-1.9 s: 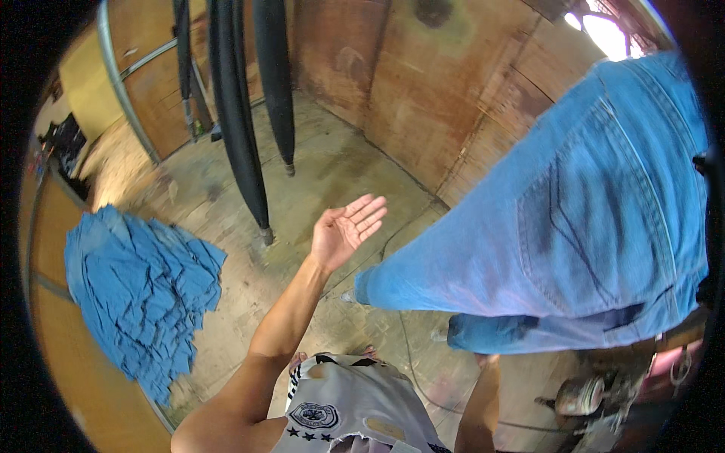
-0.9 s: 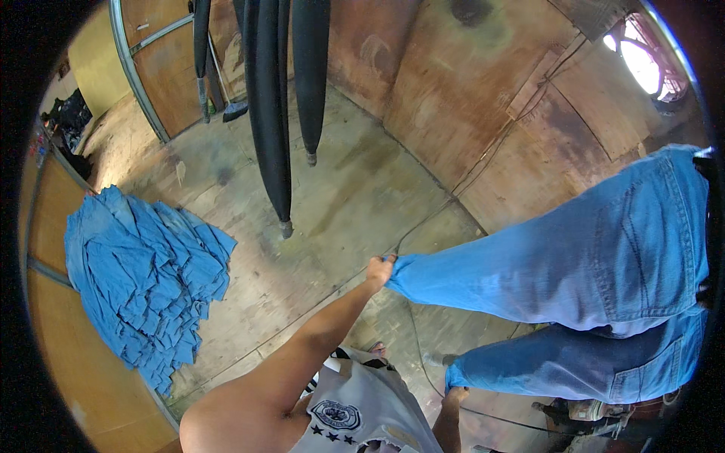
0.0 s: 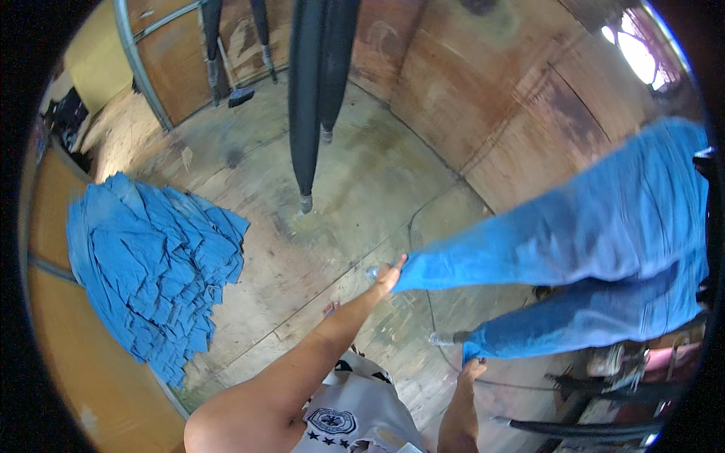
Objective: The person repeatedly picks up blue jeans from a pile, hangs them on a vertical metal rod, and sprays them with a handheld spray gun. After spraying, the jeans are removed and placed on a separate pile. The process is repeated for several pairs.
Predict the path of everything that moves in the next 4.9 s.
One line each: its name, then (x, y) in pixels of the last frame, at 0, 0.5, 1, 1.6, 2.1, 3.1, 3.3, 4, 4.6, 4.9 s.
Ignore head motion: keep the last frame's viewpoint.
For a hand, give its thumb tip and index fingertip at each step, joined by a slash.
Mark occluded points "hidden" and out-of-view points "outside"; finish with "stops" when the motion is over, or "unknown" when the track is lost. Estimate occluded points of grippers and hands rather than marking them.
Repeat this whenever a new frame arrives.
blue jeans: (589, 255) (568, 285) (508, 343) (374, 362) (391, 343) (346, 375) (352, 370) (92, 186) (107, 239) (107, 239)
left hand: (402, 256)/(394, 272) (406, 263)/(401, 274) (384, 295)/(383, 304) (231, 355)/(225, 359) (271, 353)/(266, 353) (284, 390)/(282, 390) (259, 382)/(263, 384) unknown
right hand: (476, 355)/(478, 350) (464, 349)/(477, 353) (416, 376)/(421, 377) (301, 398)/(301, 401) (296, 409)/(302, 412) (432, 388)/(433, 392) (425, 378)/(423, 382) (50, 254)/(54, 258) (307, 353)/(308, 356) (367, 401)/(366, 400)

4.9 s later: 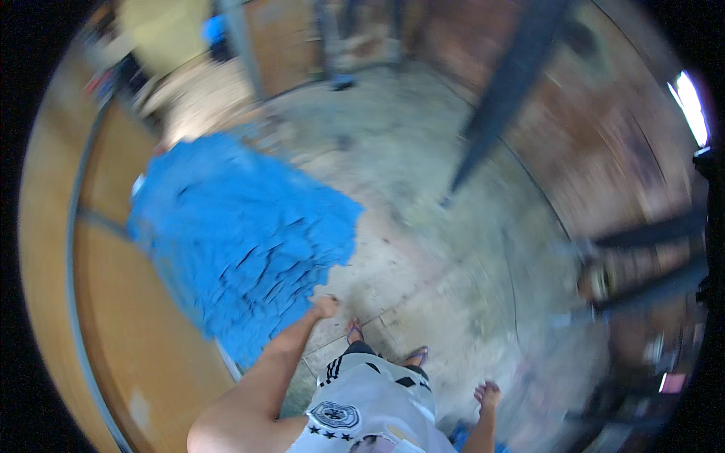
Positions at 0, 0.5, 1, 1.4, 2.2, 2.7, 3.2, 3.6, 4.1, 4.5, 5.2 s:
blue jeans: hidden outside outside outside (488, 409) (529, 395) (494, 434) outside hidden hidden outside
left hand: (336, 311)/(335, 309) (348, 318)/(344, 319) (492, 403)/(489, 401) (433, 378)/(426, 372) (516, 387)/(520, 370) (543, 416)/(544, 405) (537, 446)/(528, 442) outside outside (475, 421)/(471, 417) outside/(485, 450)
right hand: (486, 383)/(482, 383) (373, 449)/(370, 445) outside outside (506, 452)/(507, 448) (531, 418)/(532, 413) (521, 452)/(520, 448) outside unknown

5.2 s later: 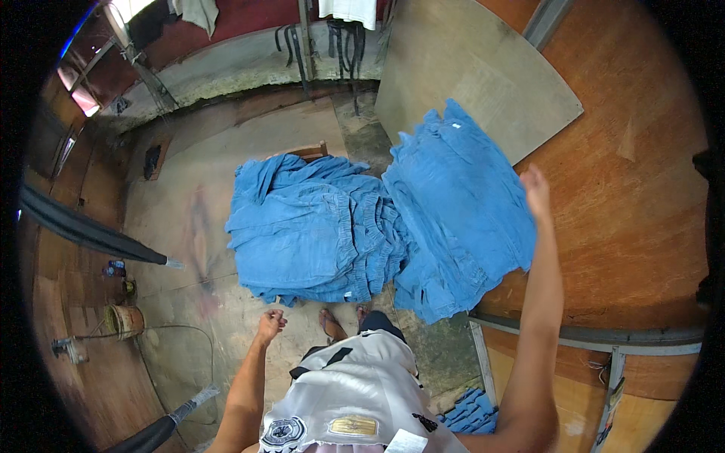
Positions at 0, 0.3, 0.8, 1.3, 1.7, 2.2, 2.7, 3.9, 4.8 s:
blue jeans: (289, 238) (289, 238) (289, 238) (289, 238) (289, 238) (289, 238) (283, 241) (484, 88) (433, 198)
left hand: (281, 310)/(283, 311) (366, 250)/(361, 239) (467, 175)/(461, 160) (463, 182)/(459, 168) (361, 309)/(356, 306) (328, 288)/(311, 285) (286, 334)/(278, 334) (334, 273)/(329, 271) (344, 253)/(337, 247)
right hand: (521, 173)/(529, 163) (506, 214)/(518, 200) (486, 242)/(494, 229) (486, 245)/(492, 233) (495, 258)/(501, 252) (394, 260)/(396, 253) (357, 247)/(358, 237) (606, 80)/(591, 71) (465, 305)/(463, 308)

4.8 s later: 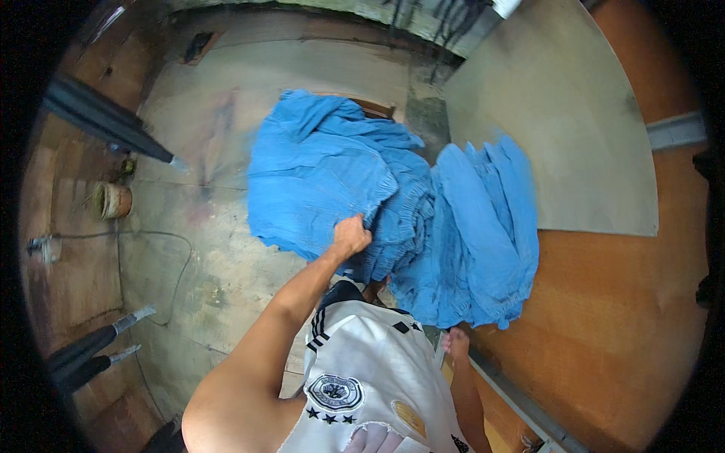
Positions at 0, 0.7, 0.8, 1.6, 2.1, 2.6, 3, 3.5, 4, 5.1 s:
blue jeans: (317, 193) (279, 228) (274, 264) (288, 384) (243, 399) (192, 365) (167, 350) (185, 365) (195, 324) (91, 346)
left hand: (364, 231)/(359, 221) (313, 281)/(315, 257) (256, 278)/(248, 251) (284, 404)/(291, 409) (279, 427)/(278, 422) (199, 394)/(209, 398) (167, 380)/(175, 382) (193, 379)/(195, 378) (173, 320)/(179, 321) (70, 378)/(76, 381)
right hand: (452, 329)/(449, 330) (348, 302)/(343, 288) (336, 359)/(324, 348) (314, 352)/(293, 336) (262, 374)/(256, 369) (178, 332)/(172, 329) (153, 316)/(152, 315) (187, 363)/(189, 359) (174, 284)/(177, 289) (49, 325)/(54, 327)

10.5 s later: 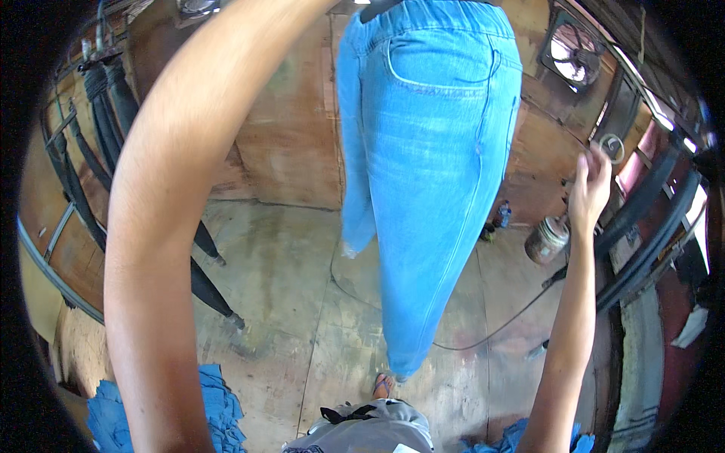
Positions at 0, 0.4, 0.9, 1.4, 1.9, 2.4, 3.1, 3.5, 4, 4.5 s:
blue jeans: (425, 147) (423, 163) (421, 171) (418, 153) (410, 158) (405, 165) (429, 165) (425, 159) (430, 164) (420, 160)
spray gun with canister: (551, 237) (559, 231) (558, 230) (587, 263) (500, 344) (533, 255) (526, 274) (484, 329) (537, 272) (463, 344)
black inflatable leg form: (379, 9) (424, 152) (420, 166) (418, 146) (412, 147) (408, 154) (431, 157) (427, 151) (432, 156) (421, 150)
left hand: outside (420, 30)/(399, 18) (489, 60)/(449, 31) (476, 55)/(455, 36) (477, 47)/(464, 42) (479, 55)/(463, 36) (484, 56)/(452, 38) (459, 53)/(434, 38) (464, 53)/(440, 39) (485, 57)/(465, 26)
right hand: (583, 156)/(592, 145) (586, 234)/(596, 230) (579, 210)/(568, 208) (611, 238)/(600, 235) (510, 315)/(510, 307) (564, 268)/(553, 228) (553, 283)/(546, 248) (492, 301)/(489, 297) (576, 273)/(559, 250) (466, 320)/(467, 311)

